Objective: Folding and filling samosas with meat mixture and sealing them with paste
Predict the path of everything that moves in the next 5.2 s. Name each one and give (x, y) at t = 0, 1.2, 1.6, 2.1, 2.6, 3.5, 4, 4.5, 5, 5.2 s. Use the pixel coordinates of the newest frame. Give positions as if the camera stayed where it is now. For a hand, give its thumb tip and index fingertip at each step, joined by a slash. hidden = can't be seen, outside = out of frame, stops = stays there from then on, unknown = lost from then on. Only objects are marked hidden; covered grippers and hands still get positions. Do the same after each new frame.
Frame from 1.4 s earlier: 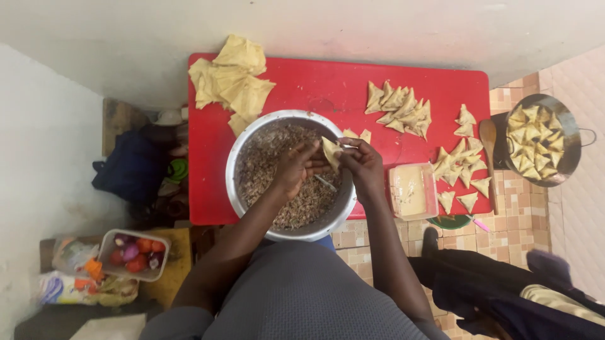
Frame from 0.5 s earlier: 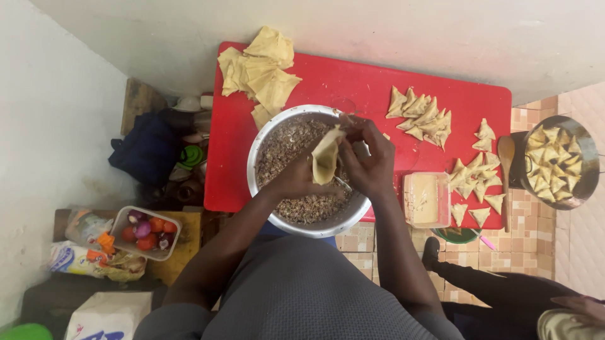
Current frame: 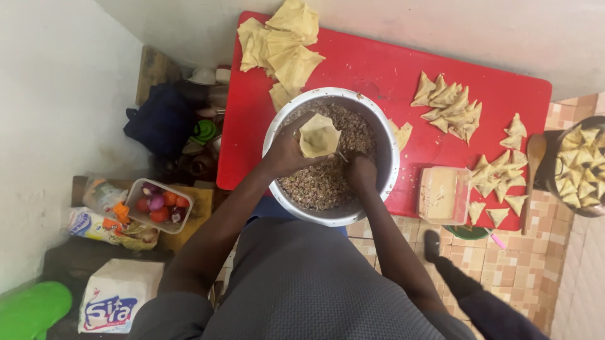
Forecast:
samosa pastry wrapper: (319, 137) (334, 146) (314, 139) (335, 142) (333, 142) (374, 143) (403, 144) (406, 150) (405, 155) (394, 151)
metal spoon: (342, 157) (353, 159) (351, 158) (351, 169) stops
left hand: (328, 160)/(314, 114) (336, 167)/(336, 127) (320, 159)/(312, 119) (346, 172)/(344, 148) (345, 162)/(343, 158) (382, 141)/(383, 125) (397, 144)/(396, 138) (400, 155)/(408, 146) (396, 167)/(404, 142) (383, 166)/(389, 142)
right hand: (347, 161)/(349, 161) (364, 168)/(363, 161) (368, 169)/(365, 171) (359, 142)/(366, 123) (340, 170)/(335, 133) (379, 152)/(392, 157) (440, 203)/(440, 189) (486, 198)/(490, 192) (414, 167)/(435, 148) (404, 153)/(417, 145)

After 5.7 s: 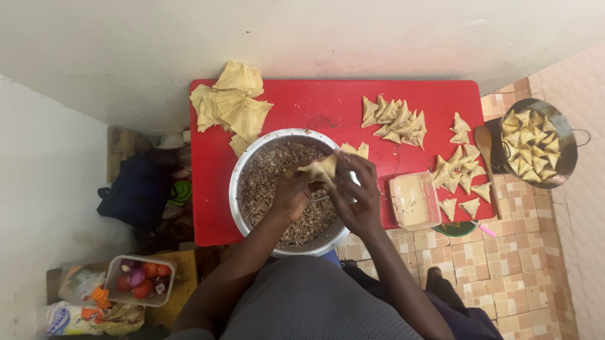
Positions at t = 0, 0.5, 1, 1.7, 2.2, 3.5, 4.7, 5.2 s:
samosa pastry wrapper: (321, 169) (367, 174) (425, 156) (413, 154) stops
samosa pastry wrapper: hidden hidden hidden (353, 164) (333, 163) (281, 182) (303, 176) (309, 191)
metal spoon: (318, 199) (318, 199) (318, 199) (318, 199) (318, 199) (306, 203) (310, 178) (311, 168)
left hand: (319, 171)/(320, 160) (372, 181)/(368, 170) (427, 161)/(430, 153) (346, 148)/(349, 139) (344, 161)/(343, 140) (283, 210)/(265, 169) (301, 197)/(294, 163) (309, 212)/(302, 182)
right hand: (323, 183)/(331, 183) (365, 184)/(386, 164) (436, 198)/(443, 183) (357, 179)/(356, 173) (370, 146)/(373, 139) (319, 200)/(323, 203) (327, 181)/(321, 180) (311, 171)/(317, 162)

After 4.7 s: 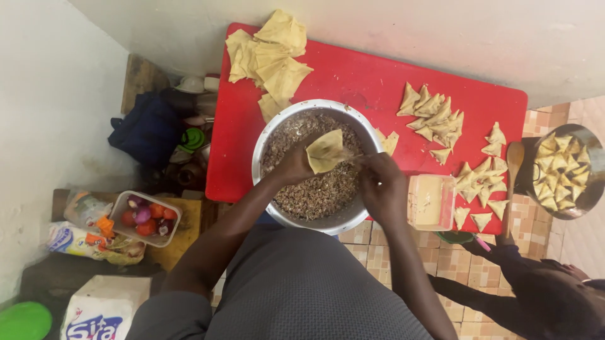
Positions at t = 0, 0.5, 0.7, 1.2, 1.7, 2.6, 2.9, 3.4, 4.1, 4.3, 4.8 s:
samosa pastry wrapper: (325, 152) (328, 169) (324, 153) (320, 160) (319, 166) (351, 164) (359, 170) (370, 152) (428, 105) (410, 100) hidden
left hand: (328, 175)/(328, 138) (333, 192)/(332, 160) (342, 180)/(332, 161) (336, 179)/(336, 173) (354, 177)/(364, 162) (392, 162)/(391, 152) (396, 175)/(403, 156) (390, 151)/(391, 143) (462, 119)/(462, 101) (439, 130)/(429, 115) (390, 136)/(388, 128)
right hand: (362, 165)/(357, 162) (349, 151)/(358, 143) (347, 179)/(347, 179) (338, 171)/(336, 146) (343, 180)/(346, 165) (418, 218)/(414, 212) (474, 206)/(475, 201) (398, 170)/(405, 168) (457, 204)/(468, 199) (427, 184)/(430, 179) (381, 170)/(389, 163)

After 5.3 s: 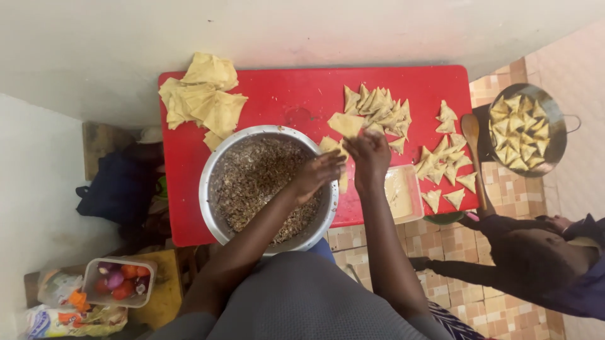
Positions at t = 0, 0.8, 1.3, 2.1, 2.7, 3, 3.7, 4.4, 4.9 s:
samosa pastry wrapper: (346, 126) (290, 173) (267, 165) (253, 186) (228, 188) (220, 188) (257, 187) (261, 186) (254, 185)
left hand: (341, 171)/(340, 152) (286, 183)/(294, 148) (272, 172)/(275, 150) (266, 204)/(257, 169) (233, 203)/(228, 173) (226, 209)/(219, 180) (259, 202)/(255, 176) (276, 204)/(276, 182) (275, 195)/(276, 188)
right hand: (356, 138)/(365, 134) (297, 163)/(299, 144) (279, 161)/(272, 148) (253, 152)/(254, 144) (295, 191)/(289, 180) (300, 200)/(296, 201) (290, 187)/(292, 186) (276, 178)/(270, 163) (262, 208)/(234, 179)

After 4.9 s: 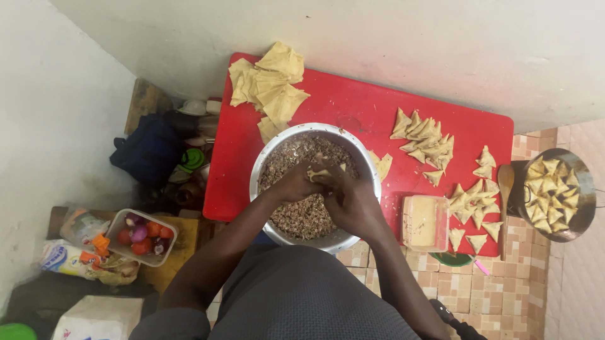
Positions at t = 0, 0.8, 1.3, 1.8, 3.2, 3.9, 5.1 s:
samosa pastry wrapper: (319, 174) (349, 186) (367, 185) (392, 185) (397, 189) (415, 188) (422, 188)
left hand: (331, 188)/(333, 183) (359, 152)/(380, 153) (380, 179)/(380, 176) (415, 192)/(416, 178) (401, 183)/(408, 178) (440, 177)/(438, 180) (440, 170)/(444, 177)
right hand: (329, 196)/(314, 162) (358, 191)/(369, 174) (419, 240)/(420, 229) (431, 242)/(427, 232) (416, 199)/(432, 195) (411, 229)/(406, 220) (462, 201)/(460, 184)

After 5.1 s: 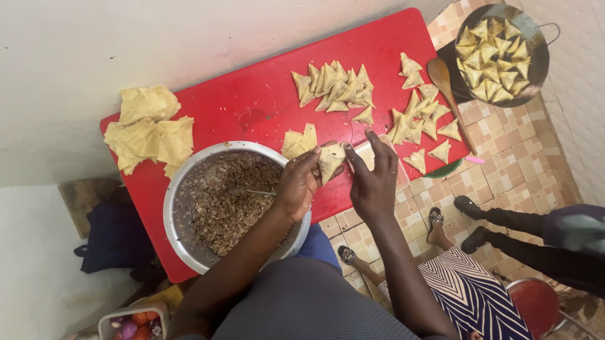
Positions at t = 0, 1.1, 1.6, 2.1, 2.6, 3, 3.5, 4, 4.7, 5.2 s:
samosa pastry wrapper: (330, 160) (341, 131) (378, 70) stops
samosa pastry wrapper: hidden hidden hidden hidden (300, 151) (298, 150) (254, 152) (250, 201) (218, 212) (189, 249)
left hand: (320, 145)/(333, 146) (323, 114)/(342, 121) (375, 32)/(353, 52) (266, 120)/(242, 107) (232, 192)/(220, 181) (239, 201)/(232, 189) (257, 176)/(253, 146) (257, 207)/(252, 177) (214, 216)/(204, 199) (209, 293)/(188, 227)
right hand: (358, 162)/(345, 148) (409, 174)/(395, 162) (446, 172)/(439, 159) (339, 154)/(338, 145) (302, 173)/(296, 162) (302, 168)/(294, 160) (264, 175)/(255, 160) (254, 191)/(253, 171) (218, 211)/(221, 200) (187, 220)/(186, 212)

